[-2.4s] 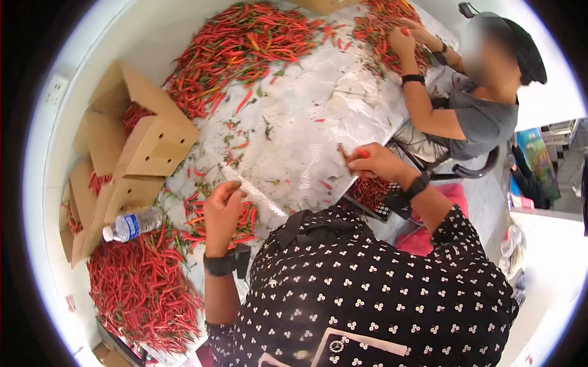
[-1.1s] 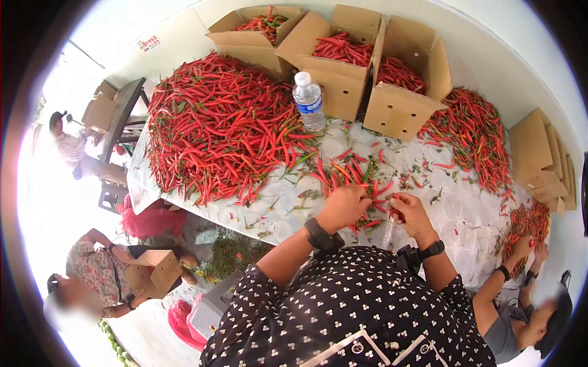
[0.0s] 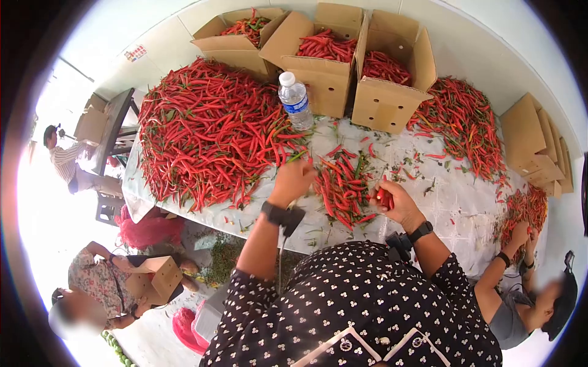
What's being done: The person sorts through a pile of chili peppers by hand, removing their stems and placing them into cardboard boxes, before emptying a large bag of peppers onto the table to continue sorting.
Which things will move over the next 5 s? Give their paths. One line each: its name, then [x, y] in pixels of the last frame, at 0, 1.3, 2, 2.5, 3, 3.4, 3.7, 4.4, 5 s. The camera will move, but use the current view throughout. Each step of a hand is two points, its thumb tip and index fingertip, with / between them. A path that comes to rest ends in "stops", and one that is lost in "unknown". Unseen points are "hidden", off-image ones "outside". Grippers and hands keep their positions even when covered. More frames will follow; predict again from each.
handful of red chilies: [385, 197] [361, 191] [377, 204] [354, 184] [368, 178] [379, 188] [374, 194] [370, 187] [381, 194]
left hand: [316, 178]/[311, 175] [349, 181]/[348, 180] [323, 205]/[327, 200] [340, 188]/[343, 181] [341, 195]/[339, 194] [301, 182]/[299, 178] [302, 180]/[302, 176] [356, 206]/[352, 206] [341, 180]/[342, 172]
right hand: [381, 181]/[379, 187] [353, 199]/[352, 192] [368, 192]/[368, 196] [344, 193]/[344, 193] [357, 178]/[358, 180] [377, 173]/[374, 176] [371, 183]/[367, 184] [365, 176]/[364, 178] [375, 187]/[373, 184]

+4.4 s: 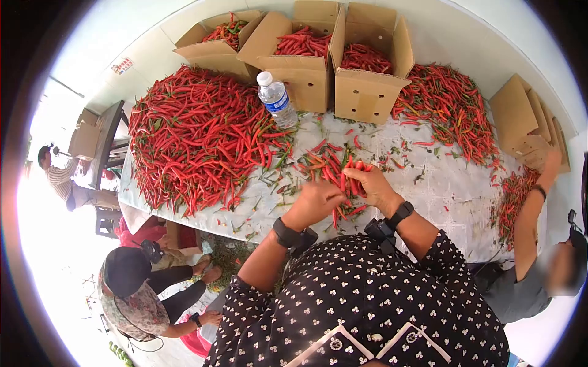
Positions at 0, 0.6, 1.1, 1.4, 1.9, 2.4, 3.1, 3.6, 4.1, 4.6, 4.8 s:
handful of red chilies: [355, 178] [367, 185] [359, 177] [363, 174] [382, 173] [364, 174] [356, 183] [396, 44] hidden hidden hidden
orange-red chili pepper: hidden hidden hidden hidden hidden hidden hidden hidden [331, 155] [359, 160] [389, 146]
left hand: [341, 199]/[337, 198] [326, 174]/[327, 166] [337, 183]/[340, 171] [330, 172]/[333, 162] [335, 174]/[335, 163] [341, 172]/[337, 170] [326, 169]/[322, 172] [320, 166]/[313, 165] [328, 170]/[329, 169] [324, 161]/[327, 158] [308, 159]/[309, 157]
right hand: [349, 167]/[348, 170] [361, 178]/[358, 175] [352, 169]/[349, 169] [352, 166]/[352, 167] [381, 157]/[377, 163] [355, 174]/[352, 175] [345, 188]/[350, 189] [392, 34]/[394, 40] [348, 150]/[346, 151] [355, 163]/[354, 164] [382, 147]/[382, 152]

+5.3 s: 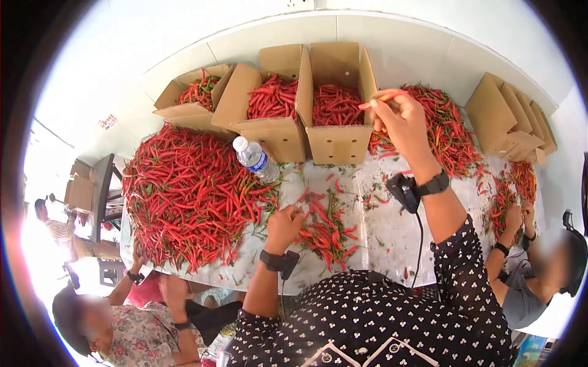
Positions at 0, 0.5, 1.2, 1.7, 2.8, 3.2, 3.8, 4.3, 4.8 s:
left hand: [301, 214]/[298, 212] [305, 202]/[302, 203] [349, 118]/[336, 112] [333, 117]/[329, 106] [295, 57]/[287, 56] [338, 103]/[334, 100] [330, 104]/[328, 101] [334, 110]/[331, 109] [341, 104]/[336, 102]
right hand: [374, 103]/[373, 102] [352, 57]/[351, 53] [384, 99]/[377, 82] [390, 104]/[382, 85] stops

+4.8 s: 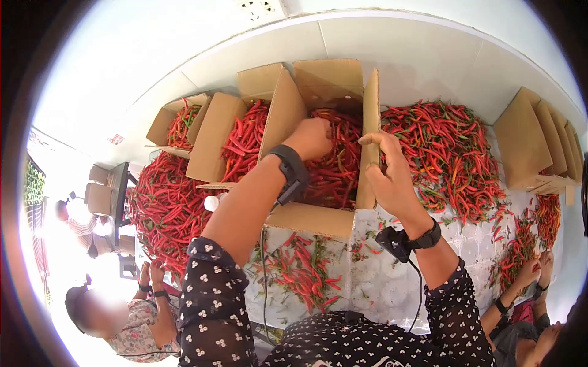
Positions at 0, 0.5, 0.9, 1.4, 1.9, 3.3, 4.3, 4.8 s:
few bright red chilies: hidden [336, 126] [331, 112] hidden hidden hidden hidden hidden
small bunch of orange-red chilies: hidden hidden hidden hidden hidden [327, 274] [304, 278] [304, 283]
left hand: [327, 144]/[322, 141] [339, 139]/[335, 131] [334, 103]/[330, 111] [217, 173]/[211, 163] [298, 270]/[302, 261] [299, 259]/[301, 256] [273, 283]/[273, 278] [286, 279]/[287, 283]
right hand: [374, 167]/[367, 143] [376, 168]/[367, 143] [378, 168]/[369, 142] [372, 160]/[373, 141] [325, 279]/[324, 272] [325, 275]/[321, 270] [311, 283]/[310, 279] [302, 288]/[301, 285]

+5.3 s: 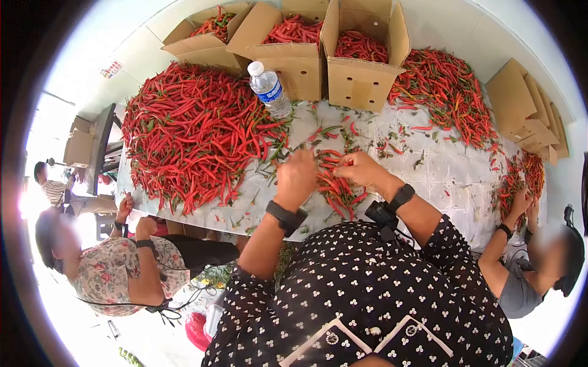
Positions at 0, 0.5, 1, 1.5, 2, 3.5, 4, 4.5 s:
small bunch of orange-red chilies: [340, 165] [349, 169] [350, 103] hidden hidden hidden hidden hidden
handful of red chilies: hidden hidden hidden [333, 160] [378, 161] [367, 173] [382, 179] [386, 183]
left hand: [315, 165]/[312, 163] [322, 193]/[321, 183] [318, 177]/[319, 167] [321, 167]/[315, 151] [341, 187]/[347, 174] [328, 177]/[329, 174] [340, 190]/[338, 184] [336, 172]/[339, 167]
right hand: [335, 172]/[336, 172] [348, 158]/[346, 162] [343, 106]/[341, 102] [330, 158]/[333, 154] [376, 145]/[377, 154] [368, 170]/[365, 168] [387, 170]/[378, 174] [378, 177]/[375, 177]

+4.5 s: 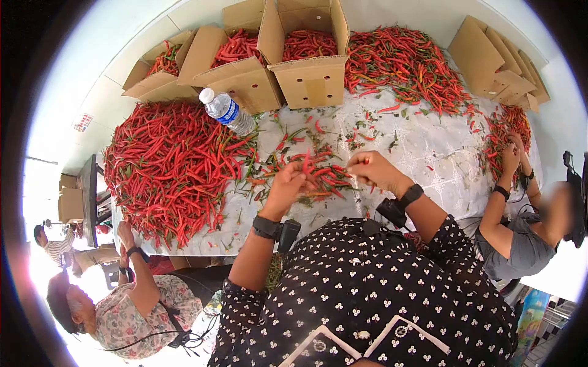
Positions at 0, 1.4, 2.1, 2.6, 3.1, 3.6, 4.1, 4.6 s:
handful of red chilies: [359, 174] [320, 165] [354, 145] [352, 168] [359, 165] [363, 163] [347, 161] [360, 155]
left hand: [307, 175]/[309, 169] [314, 175]/[311, 169] [287, 166]/[289, 161] [321, 171]/[316, 167] [307, 171]/[305, 163] [296, 149]/[296, 139] [302, 164]/[303, 163] [320, 137]/[321, 130]
right hand: [349, 171]/[347, 171] [317, 164]/[320, 169] [350, 135]/[347, 141] [345, 158]/[345, 164] [352, 151]/[351, 158] [356, 153]/[354, 157] [339, 155]/[338, 158] [350, 147]/[350, 150]

